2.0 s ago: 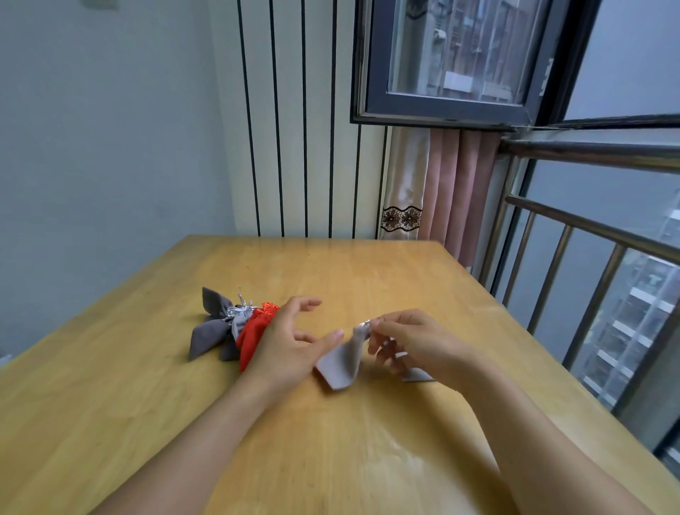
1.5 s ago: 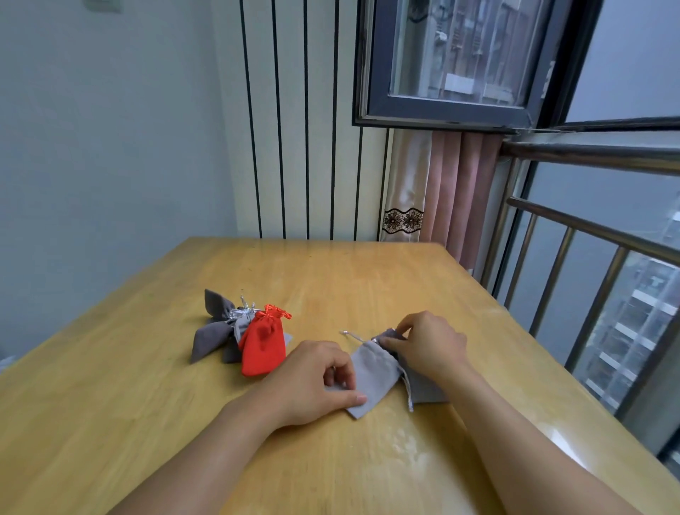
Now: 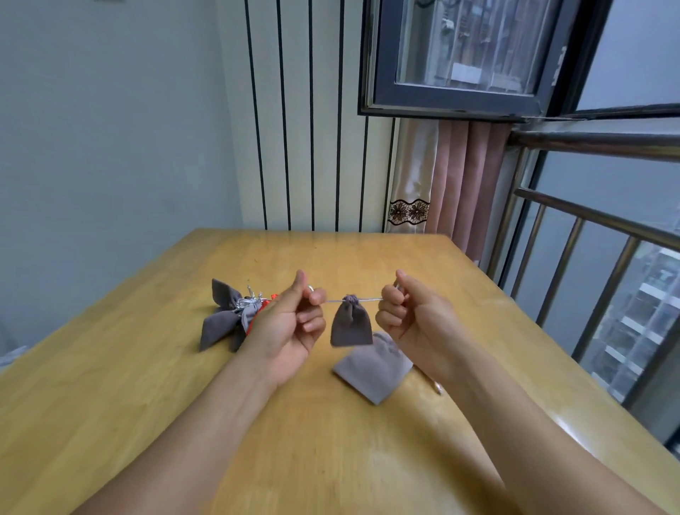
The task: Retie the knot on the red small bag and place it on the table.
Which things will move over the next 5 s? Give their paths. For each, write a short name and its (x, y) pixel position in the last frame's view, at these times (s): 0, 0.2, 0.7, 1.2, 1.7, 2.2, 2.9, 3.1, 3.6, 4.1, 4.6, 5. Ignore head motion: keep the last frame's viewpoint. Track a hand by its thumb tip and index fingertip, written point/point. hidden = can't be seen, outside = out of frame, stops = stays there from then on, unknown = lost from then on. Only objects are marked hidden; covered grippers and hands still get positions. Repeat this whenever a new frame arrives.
small dark gray drawstring bag: (351, 324) (354, 339) (350, 335) (358, 367) (351, 351) (363, 354) (350, 375) (349, 372) (331, 362) (323, 373) (346, 350) (349, 292)
left hand: (307, 270)/(310, 293) (326, 281)/(335, 300) (342, 300)/(346, 285) (356, 328)/(364, 336) (342, 303)/(351, 314) (350, 317)/(351, 308) (352, 331)/(351, 321) (350, 327)/(350, 322) (343, 317)/(342, 317) (350, 328)/(350, 323) (330, 300)/(337, 302) (309, 279)/(331, 289)
right hand: (391, 275)/(404, 291) (388, 275)/(396, 300) (362, 297)/(354, 274) (352, 315)/(348, 317) (351, 319)/(349, 301) (348, 326)/(350, 331) (346, 340)/(344, 344) (350, 326)/(348, 337) (342, 329)/(335, 331) (344, 341)/(348, 341) (361, 314)/(354, 314) (378, 291)/(378, 301)

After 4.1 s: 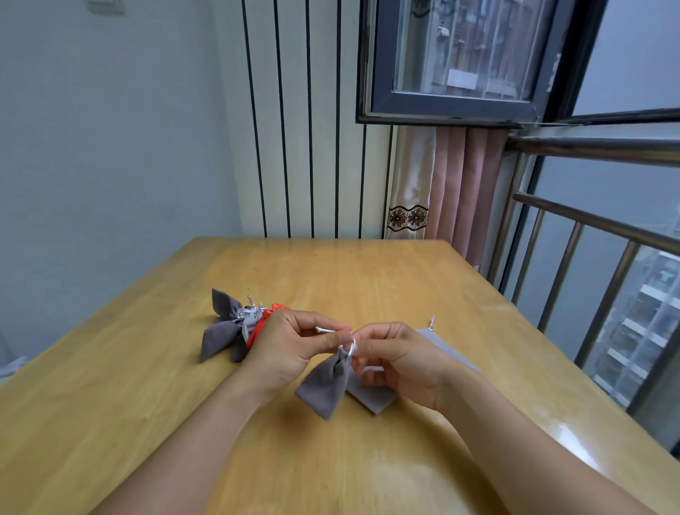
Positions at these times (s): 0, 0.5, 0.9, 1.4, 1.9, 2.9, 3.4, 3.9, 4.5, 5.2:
small dark gray drawstring bag: (325, 384) (347, 360) (350, 302) (352, 300) (349, 357) (333, 361) (332, 366) (331, 385) (334, 377) (345, 373)
left hand: (351, 338)/(351, 333) (330, 309)/(338, 312) (310, 289)/(332, 299) (328, 298)/(341, 313) (347, 340)/(360, 326) (345, 324)/(353, 341) (342, 317)/(349, 335) (351, 342)/(356, 351) (346, 333)/(359, 343) (347, 334)/(352, 332)
right hand: (345, 351)/(349, 351) (362, 323)/(355, 323) (379, 300)/(379, 310) (376, 299)/(390, 315) (368, 307)/(379, 321) (354, 340)/(359, 347) (355, 338)/(359, 347) (355, 349)/(359, 342) (360, 337)/(365, 340) (359, 325)/(358, 330)

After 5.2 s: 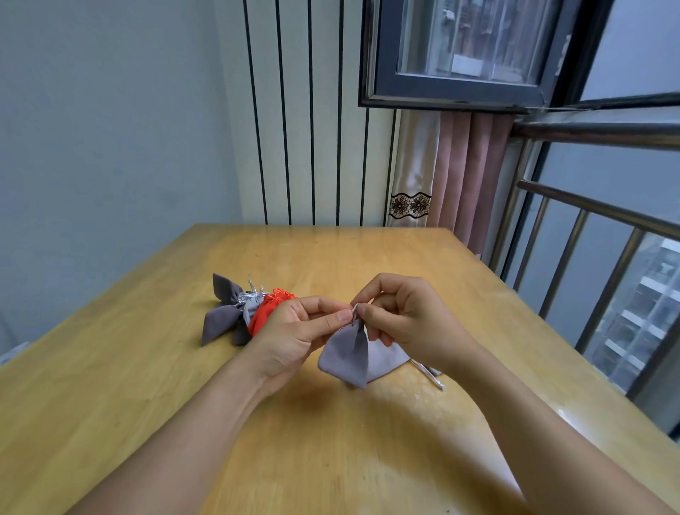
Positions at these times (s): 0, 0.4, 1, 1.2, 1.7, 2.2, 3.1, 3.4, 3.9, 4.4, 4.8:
small dark gray drawstring bag: (346, 356) (346, 350) (347, 384) (358, 389) (376, 363) (354, 356) (350, 349) (351, 344) (353, 337) (350, 332) (348, 327)
left hand: (349, 317)/(354, 315) (347, 315)/(344, 306) (357, 349)/(352, 324) (361, 354)/(354, 317) (363, 328)/(368, 310) (350, 316)/(358, 311) (345, 313)/(346, 305) (348, 315)/(351, 301) (352, 312)/(358, 306) (332, 293)/(337, 294) (320, 291)/(325, 290)
right hand: (361, 308)/(360, 314) (364, 314)/(354, 302) (350, 342)/(347, 344) (354, 339)/(356, 337) (362, 325)/(364, 327) (361, 319)/(361, 326) (352, 317)/(346, 319) (352, 313)/(341, 320) (354, 310)/(358, 318) (356, 304)/(355, 306) (358, 301)/(353, 312)

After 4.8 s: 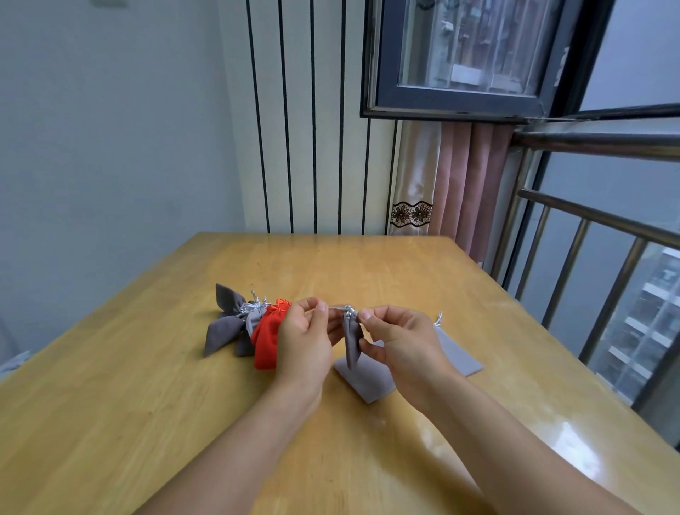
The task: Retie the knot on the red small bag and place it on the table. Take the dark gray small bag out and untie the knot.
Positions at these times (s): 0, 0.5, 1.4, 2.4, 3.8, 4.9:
small dark gray drawstring bag: (352, 339) (326, 342) (279, 347) stops
light gray drawstring bag: (456, 356) (439, 361) (361, 346) (363, 335) (351, 356) (357, 395)
left hand: (323, 302)/(328, 301) (291, 323)/(299, 307) (358, 319)/(359, 307) (305, 284)/(329, 288) (317, 285)/(330, 283) (368, 314)/(385, 342)
right hand: (361, 313)/(357, 323) (404, 335)/(428, 313) (376, 307)/(370, 300) (413, 269)/(397, 288) (391, 293)/(386, 289) (366, 306)/(358, 312)

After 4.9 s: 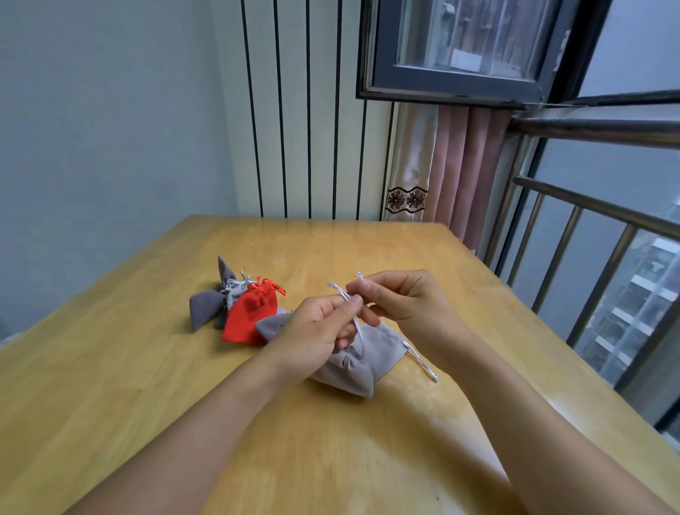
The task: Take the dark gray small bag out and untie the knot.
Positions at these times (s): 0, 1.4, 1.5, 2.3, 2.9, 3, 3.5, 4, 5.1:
light gray drawstring bag: (346, 372) (339, 362) (332, 338) (355, 342) (364, 350) (350, 356) (333, 360) (334, 355) (323, 362)
left hand: (359, 294)/(376, 322) (340, 292)/(342, 281) (326, 272)/(336, 274) (332, 268)/(338, 282) (350, 310)/(337, 331) (353, 313)/(343, 335) (343, 301)/(357, 318) (335, 299)/(353, 314) (341, 309)/(347, 308)
right hand: (358, 286)/(349, 292) (354, 290)/(350, 314) (360, 282)/(359, 307) (373, 272)/(393, 294) (354, 309)/(370, 333) (346, 319)/(369, 335) (354, 316)/(360, 329) (357, 305)/(357, 324) (354, 299)/(357, 314)

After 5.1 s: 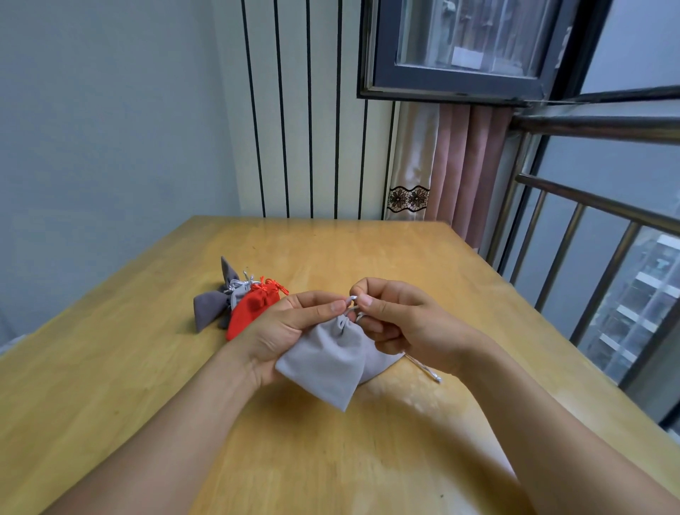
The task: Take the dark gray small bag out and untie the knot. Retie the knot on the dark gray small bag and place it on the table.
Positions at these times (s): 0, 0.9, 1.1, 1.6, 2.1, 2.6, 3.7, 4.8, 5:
light gray drawstring bag: (379, 361) (379, 361) (379, 361) (379, 361) (379, 361) (379, 361) (379, 361) (359, 335) (369, 359)
light gray drawstring bag: (326, 361) (366, 370) (352, 356) (341, 355) (353, 350) (345, 372) (354, 331) (269, 296) (269, 296)
left hand: (344, 308)/(349, 307) (357, 323)/(354, 295) (349, 309)/(353, 293) (344, 301)/(349, 297) (347, 303)/(357, 299) (357, 328)/(353, 327) (341, 300)/(349, 295) (304, 285)/(284, 246) (359, 321)/(360, 327)
right hand: (356, 298)/(359, 313) (358, 316)/(362, 317) (356, 311)/(358, 316) (348, 309)/(347, 315) (354, 301)/(346, 318) (352, 320)/(351, 333) (364, 286)/(362, 303) (376, 314)/(380, 312) (357, 317)/(356, 314)

